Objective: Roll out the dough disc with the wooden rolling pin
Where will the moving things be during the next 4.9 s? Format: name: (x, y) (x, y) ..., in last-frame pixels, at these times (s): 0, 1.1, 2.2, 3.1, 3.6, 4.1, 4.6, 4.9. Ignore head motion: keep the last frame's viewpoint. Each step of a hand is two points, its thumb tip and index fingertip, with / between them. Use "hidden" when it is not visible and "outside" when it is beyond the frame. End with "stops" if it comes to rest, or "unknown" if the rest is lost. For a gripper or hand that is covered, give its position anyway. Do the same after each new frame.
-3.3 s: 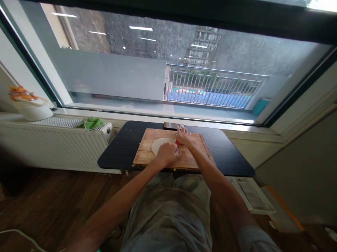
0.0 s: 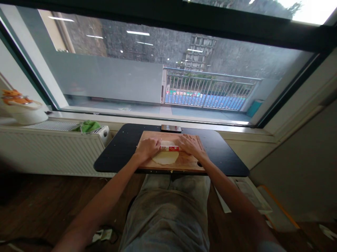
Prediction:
wooden rolling pin with red label: (169, 148) (166, 149) (164, 144) (167, 154) (165, 150) (165, 148) (165, 155) (164, 153)
left hand: (161, 140)/(156, 146) (156, 141)/(156, 135) (157, 133)/(156, 123) (156, 150)/(155, 143) (156, 142)/(155, 139) (155, 141)/(154, 144) (155, 155)/(155, 147) (156, 154)/(156, 146)
right hand: (179, 141)/(178, 138) (177, 145)/(173, 139) (174, 135)/(175, 127) (175, 153)/(175, 143) unknown

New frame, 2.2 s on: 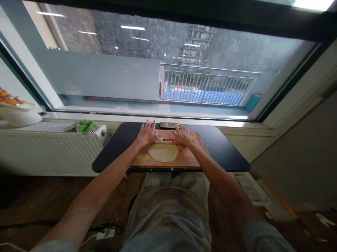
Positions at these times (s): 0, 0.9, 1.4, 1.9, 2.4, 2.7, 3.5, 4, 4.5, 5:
wooden rolling pin with red label: (164, 141) (166, 151) (165, 147) (164, 145) (164, 152) (164, 151) (164, 146) (163, 154) (164, 146) (164, 155)
left hand: (156, 130)/(154, 120) (155, 147)/(154, 141) (155, 139)/(154, 137) (154, 139)/(153, 142) (155, 152)/(154, 144) (156, 151)/(156, 144) (157, 148)/(158, 142) (154, 156)/(156, 148) (156, 145)/(156, 141) (155, 157)/(155, 150)
right hand: (173, 131)/(174, 124) (174, 150)/(175, 140) unknown

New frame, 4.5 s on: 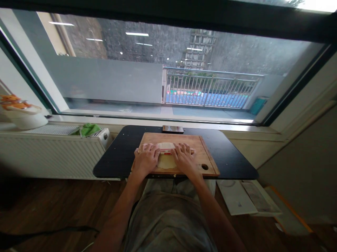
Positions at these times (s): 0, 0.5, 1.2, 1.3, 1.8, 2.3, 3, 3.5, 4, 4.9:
wooden rolling pin with red label: (166, 151) (166, 161) (166, 150) (166, 149) (166, 163) (166, 154) (165, 162) (167, 147) (166, 155) (166, 147)
left hand: (158, 149)/(158, 145) (157, 162)/(157, 155) (160, 150)/(159, 144) (160, 150)/(159, 145) (157, 166)/(157, 157) (160, 153)/(159, 148) (157, 164)/(157, 155) (158, 145)/(159, 140) (156, 157)/(156, 151) (159, 149)/(158, 142)
right hand: (173, 150)/(173, 143) (174, 165)/(173, 155) (173, 150)/(173, 142) (172, 150)/(172, 143) (171, 167)/(174, 157) (170, 155)/(172, 145) (173, 166)/(174, 156) (175, 146)/(175, 140) (176, 157)/(177, 150) (174, 147)/(174, 143)

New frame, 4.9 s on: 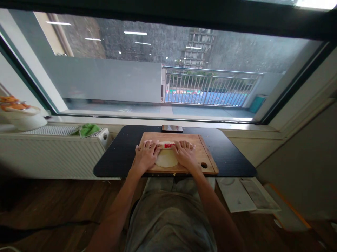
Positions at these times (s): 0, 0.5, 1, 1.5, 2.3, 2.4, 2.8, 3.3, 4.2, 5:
wooden rolling pin with red label: (166, 146) (167, 158) (166, 148) (166, 159) (167, 150) (167, 153) (167, 156) (168, 145) (167, 145) (167, 151)
left hand: (159, 148)/(158, 141) (154, 161)/(155, 153) (160, 148)/(159, 142) (156, 162)/(155, 155) (156, 151)/(155, 146) (155, 155)/(154, 149) (159, 157)/(158, 149) (162, 141)/(160, 137) (161, 143)/(158, 138) (161, 154)/(158, 144)
right hand: (174, 146)/(173, 142) (176, 162)/(174, 152) (174, 145)/(173, 141) (176, 161)/(175, 155) (178, 151)/(176, 146) (179, 154)/(177, 149) (178, 156)/(178, 149) (176, 141)/(174, 140) (173, 144)/(175, 139) (175, 153)/(176, 144)

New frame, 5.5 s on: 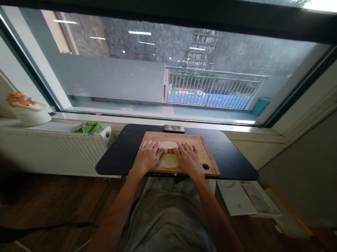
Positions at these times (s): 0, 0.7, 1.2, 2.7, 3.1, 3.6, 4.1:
wooden rolling pin with red label: (168, 150) (168, 150) (168, 156) (168, 157) (168, 153) (167, 161) (168, 150)
left hand: (161, 149)/(160, 143) (162, 147)/(160, 140) (160, 154)/(158, 150) (162, 155)/(161, 152) (162, 151)/(161, 150) (160, 163)/(161, 155) (164, 148)/(163, 145)
right hand: (176, 149)/(177, 143) (174, 144)/(174, 141) (174, 154)/(175, 152) (174, 155)/(174, 146) (174, 149)/(175, 148) (177, 161)/(177, 153) (175, 146)/(173, 147)

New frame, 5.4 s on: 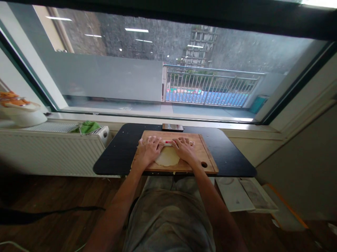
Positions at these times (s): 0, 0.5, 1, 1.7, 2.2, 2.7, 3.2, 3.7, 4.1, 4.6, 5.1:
wooden rolling pin with red label: (166, 143) (167, 158) (167, 145) (167, 155) (168, 142) (169, 139) (172, 133) (172, 132) (170, 137) (168, 150) (167, 156)
left hand: (162, 143)/(162, 140) (158, 161)/(159, 153) (163, 145)/(162, 141) (159, 157)/(157, 150) (161, 140)/(161, 137) (161, 144)/(155, 139) (163, 142)/(159, 144) (158, 138)/(156, 142) (150, 136)/(148, 141) (155, 141)/(154, 144) (156, 149)/(156, 151)
right hand: (173, 143)/(172, 142) (176, 164)/(174, 154) (172, 145)/(173, 139) (173, 155)/(173, 149) (175, 143)/(172, 139) (179, 145)/(180, 144) (183, 143)/(184, 143) (184, 144)/(183, 143) (182, 146)/(181, 146) (182, 146)/(180, 152) (186, 150)/(182, 152)

